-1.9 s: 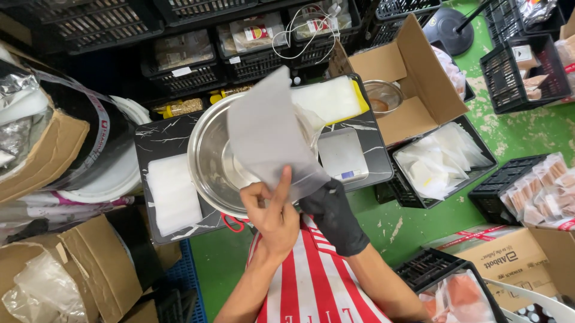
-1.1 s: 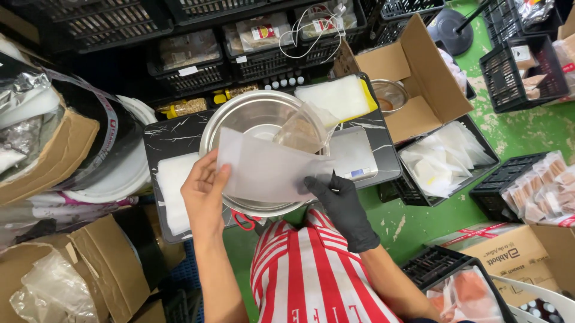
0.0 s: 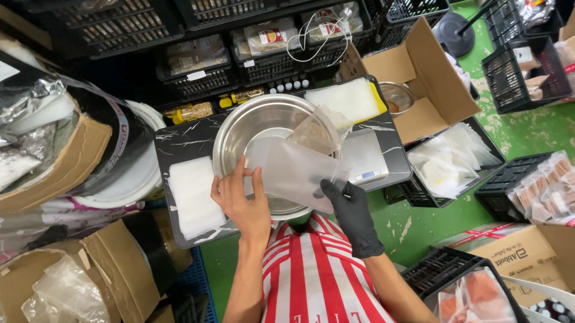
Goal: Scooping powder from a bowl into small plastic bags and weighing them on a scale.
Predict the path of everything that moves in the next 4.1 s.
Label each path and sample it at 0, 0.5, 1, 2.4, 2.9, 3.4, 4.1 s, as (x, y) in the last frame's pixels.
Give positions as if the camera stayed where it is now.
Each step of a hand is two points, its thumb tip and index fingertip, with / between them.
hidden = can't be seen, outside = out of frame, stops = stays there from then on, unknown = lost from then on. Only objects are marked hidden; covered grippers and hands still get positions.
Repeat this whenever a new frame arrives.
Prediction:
small translucent plastic bag: (296, 173) (312, 180) (305, 188) (282, 189) (290, 190) (269, 235) (266, 265)
metal spoon: hidden hidden hidden hidden hidden (325, 231) (337, 216)
left hand: (257, 168)/(246, 158) (277, 176)/(272, 177) (264, 181)/(260, 183) (229, 184)/(230, 190) (233, 188)/(233, 182) (272, 208)/(279, 181) (293, 247)/(319, 220)
right hand: (317, 177)/(319, 191) (331, 182)/(331, 191) (339, 189)/(339, 198) (320, 196)/(317, 195) (323, 193)/(322, 199) (300, 228)/(303, 235) (295, 256)/(312, 258)

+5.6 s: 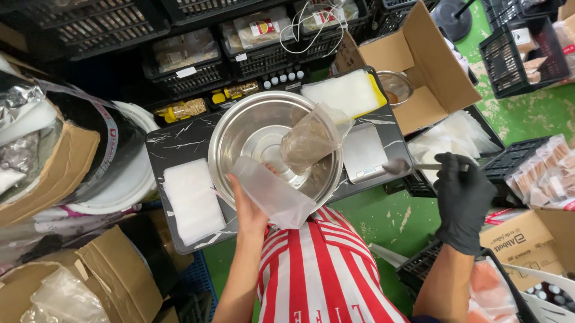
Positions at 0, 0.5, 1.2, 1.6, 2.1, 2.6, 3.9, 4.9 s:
small translucent plastic bag: (273, 193) (298, 168) (298, 174) (273, 142) (289, 132) (296, 134) (298, 143) (290, 151)
metal spoon: (420, 167) (339, 122) (344, 125) (360, 122) (380, 124) (315, 143) (337, 127) (355, 126)
left hand: (230, 175)/(264, 164) (262, 149)/(283, 149) (271, 153)/(273, 160) (293, 159)/(258, 128) (303, 162)/(280, 113) (311, 160)/(287, 117) (312, 168)/(289, 131) (306, 170)/(279, 133)
right hand: (450, 155)/(441, 155) (350, 128)/(350, 126) (374, 118)/(364, 122) (396, 116)/(385, 119) (425, 110)/(416, 119) (338, 152)/(335, 149) (352, 118)/(345, 120) (389, 124)/(377, 123)

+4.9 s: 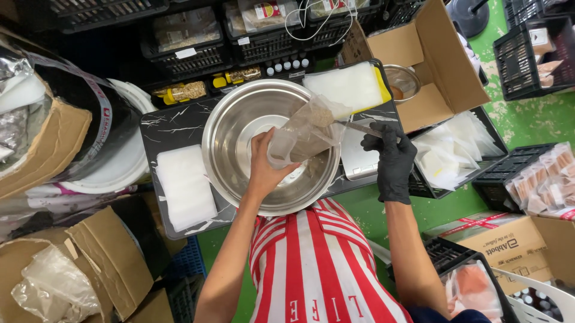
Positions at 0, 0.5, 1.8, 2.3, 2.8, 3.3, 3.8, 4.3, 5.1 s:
small translucent plastic bag: (283, 148) (282, 135) (267, 144) (268, 139) (268, 139) (271, 140) (273, 136) (289, 134) (270, 142)
metal spoon: (352, 126) (373, 126) (326, 119) (320, 130) (354, 124) (368, 123) (379, 121) (380, 127) (374, 125)
left hand: (300, 167)/(274, 128) (301, 159)/(275, 114) (291, 168)/(266, 164) (291, 148)/(296, 159) (301, 154)/(289, 160) (298, 169)/(251, 114) (299, 159)/(263, 113) (308, 160)/(278, 111) (299, 167)/(249, 131)
right hand: (387, 126)/(376, 125) (415, 129)/(401, 129) (339, 127)/(338, 126) (328, 129)/(332, 135) (365, 109)/(360, 115) (393, 117)/(383, 121) (408, 115)/(399, 117) (411, 114)/(409, 120) (385, 124)/(386, 126)

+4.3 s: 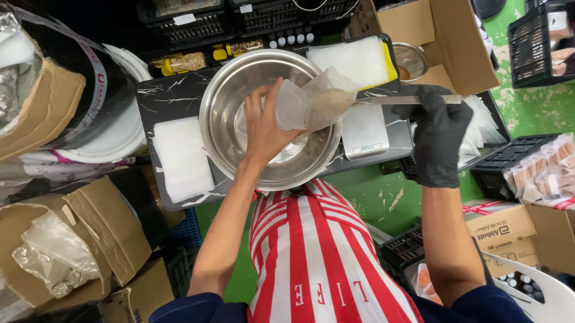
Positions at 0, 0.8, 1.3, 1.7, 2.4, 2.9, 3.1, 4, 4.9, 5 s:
small translucent plastic bag: (289, 106) (269, 115) (268, 116) (268, 116) (268, 116) (273, 111) (271, 112) (291, 118) (379, 117) (380, 119)
metal spoon: (385, 100) (378, 95) (327, 95) (333, 107) (356, 91) (366, 91) (371, 94) (303, 130) (451, 140) (447, 143)
clear bag of brown powder: (326, 97) (326, 97) (326, 97) (313, 108) stops
left hand: (307, 133)/(279, 80) (298, 142)/(248, 102) (305, 143)/(299, 140) (313, 140)/(311, 134) (291, 168)/(271, 144) (292, 135)/(256, 84) (288, 128)/(259, 88) (305, 137)/(274, 91) (401, 133)/(381, 96) (403, 141)/(379, 96)
right hand: (418, 86)/(414, 92) (389, 95)/(391, 97) (330, 90)/(331, 89) (341, 92)/(341, 100) (384, 70)/(372, 80) (399, 76)/(387, 84) (404, 79)/(394, 87) (309, 131)/(305, 125) (477, 167)/(473, 159) (472, 168)/(469, 158)

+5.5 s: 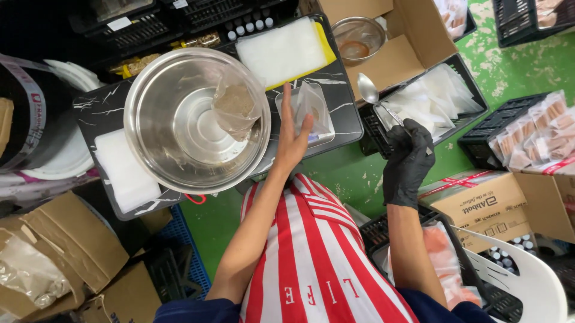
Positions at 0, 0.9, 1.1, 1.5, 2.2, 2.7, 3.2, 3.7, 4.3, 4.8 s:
small translucent plastic bag: (310, 108) (311, 120) (267, 149) (154, 156) (184, 135) (183, 135) (185, 136) (191, 125) (178, 122) (169, 130)
metal spoon: (385, 108) (366, 112) (328, 109) (242, 98) (244, 106) (235, 103) (252, 109) (261, 127) (192, 125) (238, 96)
clear bag of brown powder: (236, 106) (236, 106) (236, 106) (236, 106) (236, 106) (236, 106) (236, 106) (236, 106) (236, 106) (238, 88)
left hand: (311, 114)/(285, 84) (322, 136)/(304, 90) (291, 163)/(248, 110) (179, 161)/(116, 130) (205, 147)/(157, 111) (208, 154)/(152, 113) (211, 152)/(157, 113) (214, 142)/(161, 99) (208, 137)/(149, 100) (246, 107)/(225, 96)
right hand: (415, 133)/(410, 124) (395, 118)/(384, 120) (356, 104)/(349, 109) (239, 90)/(249, 98) (261, 107)/(257, 108) (249, 100)/(246, 101) (273, 109)/(266, 109) (291, 122)/(285, 127) (220, 147)/(212, 141) (255, 112)/(251, 102)

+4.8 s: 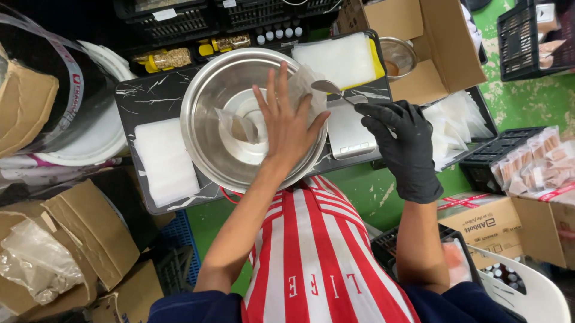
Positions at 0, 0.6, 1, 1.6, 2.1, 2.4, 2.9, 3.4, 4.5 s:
small translucent plastic bag: (238, 127) (238, 127) (238, 127) (238, 127) (239, 126) (242, 121) (285, 152) (368, 138) (368, 115)
metal spoon: (347, 100) (325, 94) (299, 105) (349, 96) (349, 104) (346, 107) (355, 106) (395, 93) (476, 94)
clear bag of brown powder: (307, 92) (298, 99) (297, 103) (301, 107) stops
left hand: (329, 111)/(309, 98) (335, 128)/(331, 124) (298, 123)/(273, 100) (273, 151)/(199, 116) (272, 148)/(205, 107) (262, 138)/(219, 98) (293, 175)/(280, 121) (377, 157)/(365, 112) (365, 146)/(348, 108)
right hand: (360, 116)/(360, 107) (332, 81)/(327, 86) (303, 100)/(306, 98) (370, 86)/(369, 96) (371, 90)/(370, 99) (366, 91)/(367, 99) (383, 95)/(380, 103) (438, 80)/(424, 92) (538, 82)/(518, 95)

